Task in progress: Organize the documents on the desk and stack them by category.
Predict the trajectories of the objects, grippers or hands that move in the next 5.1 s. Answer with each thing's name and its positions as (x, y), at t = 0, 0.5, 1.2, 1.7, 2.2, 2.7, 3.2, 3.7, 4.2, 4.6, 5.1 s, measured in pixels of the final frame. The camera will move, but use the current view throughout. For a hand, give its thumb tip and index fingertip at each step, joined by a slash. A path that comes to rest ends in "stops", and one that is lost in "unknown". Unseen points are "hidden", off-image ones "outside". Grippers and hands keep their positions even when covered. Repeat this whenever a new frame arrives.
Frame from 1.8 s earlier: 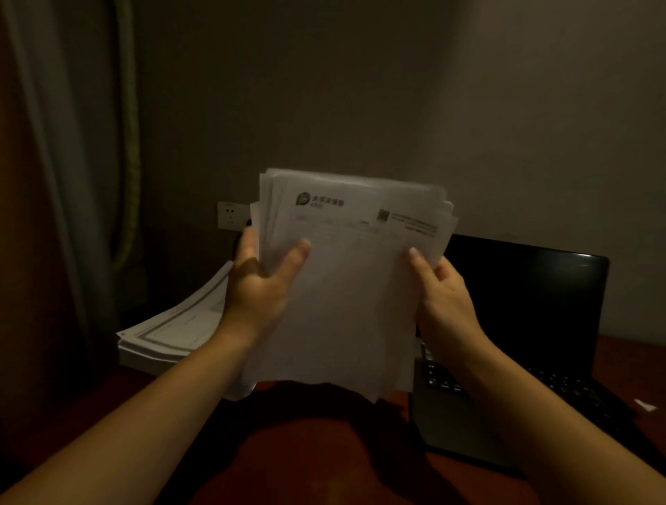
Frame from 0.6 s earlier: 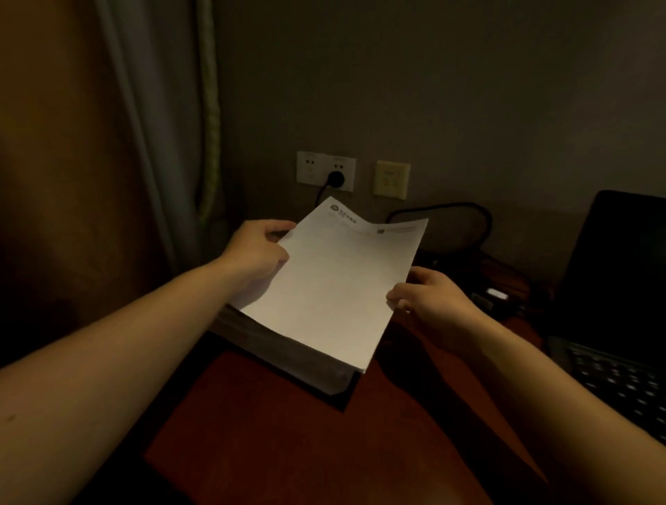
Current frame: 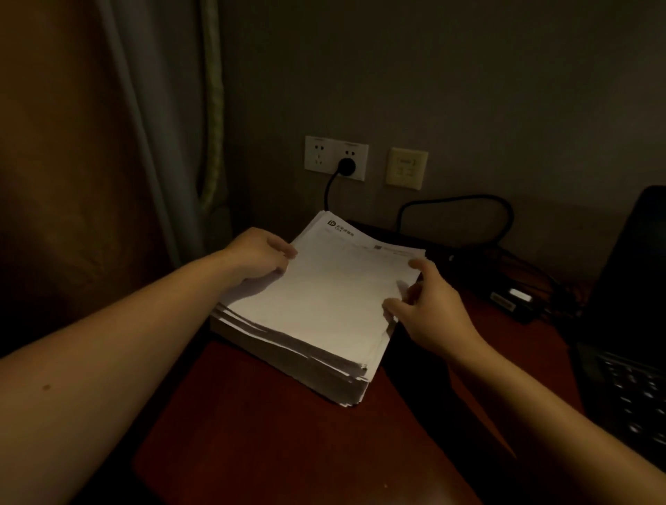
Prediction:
thick stack of documents: (307, 359) (311, 308) (387, 291) (468, 286) (482, 295) (454, 286) (468, 264) (457, 348) (467, 343) (466, 312) (461, 310)
left hand: (284, 266)/(294, 251) (296, 259)/(279, 266) (335, 262)/(329, 252) (398, 244)/(352, 184) (402, 194)/(375, 151) (380, 264)/(354, 248) (360, 206)/(323, 211) (364, 278)/(347, 242) (384, 290)/(350, 259) (375, 293)/(361, 275) (378, 318)/(359, 289)
right hand: (382, 297)/(413, 257) (365, 280)/(396, 264) (430, 268)/(429, 260) (502, 264)/(522, 213) (530, 215)/(551, 165) (490, 290)/(515, 246) (495, 261)/(512, 212) (464, 298)/(467, 251) (557, 342)/(567, 295) (536, 326)/(550, 297) (528, 355)/(534, 311)

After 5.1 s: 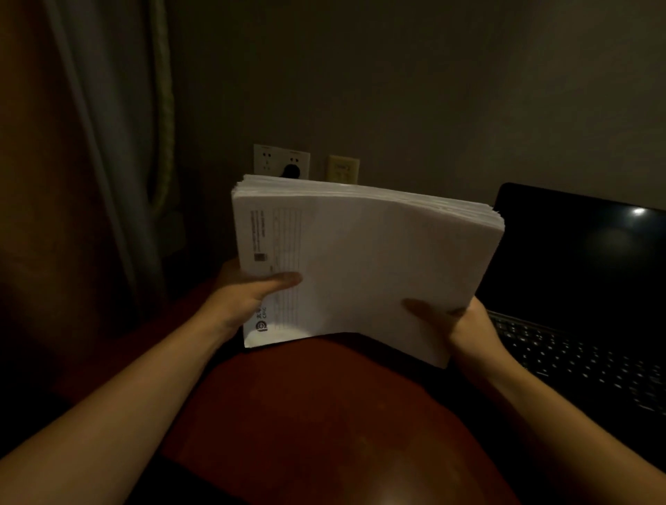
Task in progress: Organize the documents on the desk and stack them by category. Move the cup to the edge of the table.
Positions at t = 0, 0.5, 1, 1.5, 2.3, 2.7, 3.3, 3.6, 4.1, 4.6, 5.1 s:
thick stack of documents: (359, 269) (348, 252) (391, 237) (372, 202) (336, 227) (331, 225) (276, 321) (272, 307) (267, 283) (267, 277) (280, 266)
left hand: (300, 281)/(288, 264) (287, 245)/(280, 218) (326, 181)/(336, 126) (330, 181)/(313, 178) (300, 244)/(284, 215) (301, 248)/(279, 222) (233, 291)/(242, 257) (225, 282)/(246, 259) (240, 265)/(246, 243) (243, 259)/(246, 241) (314, 280)/(298, 247)
right hand: (410, 302)/(422, 274) (435, 247)/(471, 173) (413, 210)/(418, 183) (418, 211)/(428, 194) (362, 260)/(389, 230) (357, 260)/(380, 224) (336, 321)/(367, 267) (333, 310)/(346, 273) (319, 278)/(327, 256) (298, 280)/(317, 266) (343, 289)/(371, 262)

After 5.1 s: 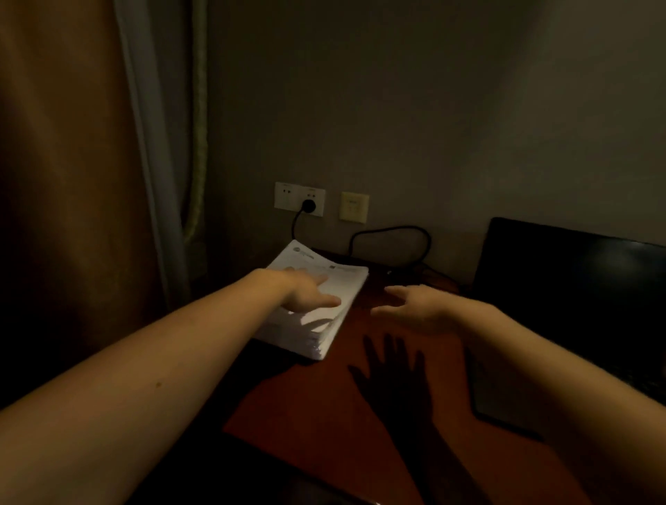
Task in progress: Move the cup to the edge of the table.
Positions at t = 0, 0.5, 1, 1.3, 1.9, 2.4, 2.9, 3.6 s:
white cup: hidden outside outside outside outside (652, 305) outside outside
left hand: (342, 299)/(326, 272) (527, 331)/(504, 302) outside/(641, 337) outside (657, 238)/(624, 243) (634, 307)/(625, 308) outside outside
right hand: (367, 306)/(387, 284) (611, 358)/(610, 323) outside outside outside outside/(665, 306) outside outside

